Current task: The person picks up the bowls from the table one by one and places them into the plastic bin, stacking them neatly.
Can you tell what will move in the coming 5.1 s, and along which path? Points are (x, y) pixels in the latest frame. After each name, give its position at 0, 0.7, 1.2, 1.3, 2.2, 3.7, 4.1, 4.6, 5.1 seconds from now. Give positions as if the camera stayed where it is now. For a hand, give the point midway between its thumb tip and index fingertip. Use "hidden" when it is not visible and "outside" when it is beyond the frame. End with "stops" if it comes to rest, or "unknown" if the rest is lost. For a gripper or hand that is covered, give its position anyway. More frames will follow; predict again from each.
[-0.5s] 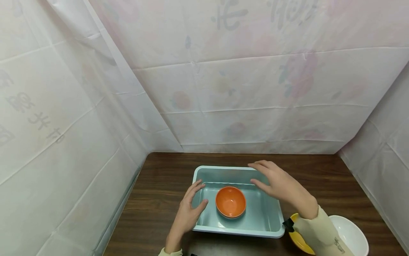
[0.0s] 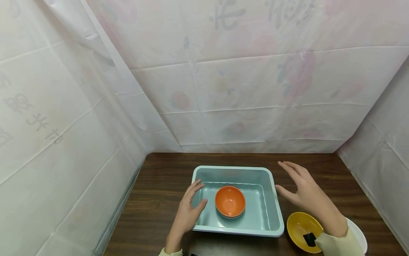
yellow bowl: (306, 233) (306, 233) (306, 233) (306, 233) (303, 231) (303, 222) (303, 219) (304, 215) (304, 212)
right hand: (273, 176) (284, 198) (282, 216) (282, 219) (282, 226) (284, 216) (284, 213) (284, 208) (285, 206)

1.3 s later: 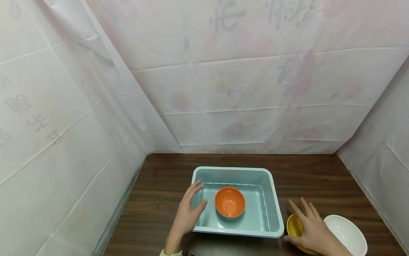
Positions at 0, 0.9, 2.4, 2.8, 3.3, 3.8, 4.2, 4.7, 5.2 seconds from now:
yellow bowl: (305, 234) (303, 232) (303, 223) (303, 220) (303, 216) (303, 214) (304, 211) (305, 208) (303, 204)
right hand: (281, 220) (282, 227) (283, 217) (284, 214) (284, 209) (284, 207) (285, 205) (285, 203) (284, 199)

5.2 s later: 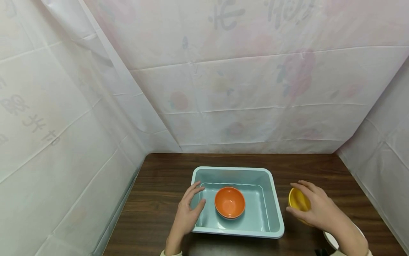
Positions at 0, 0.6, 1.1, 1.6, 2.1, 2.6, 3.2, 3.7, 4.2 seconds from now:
yellow bowl: (303, 204) (301, 199) (296, 193) (289, 189) (283, 186) (276, 183) (266, 182) (258, 181) (253, 184)
right hand: (284, 199) (282, 191) (278, 187) (269, 185) (264, 182) (257, 181) (247, 181) (240, 181) (235, 183)

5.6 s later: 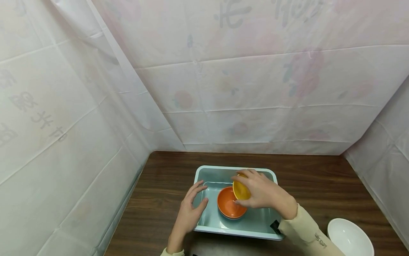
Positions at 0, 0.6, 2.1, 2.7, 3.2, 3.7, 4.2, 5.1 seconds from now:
yellow bowl: (245, 188) (244, 190) (240, 192) (239, 192) stops
right hand: (228, 192) (226, 193) (223, 195) (222, 195) (222, 196) (221, 197) stops

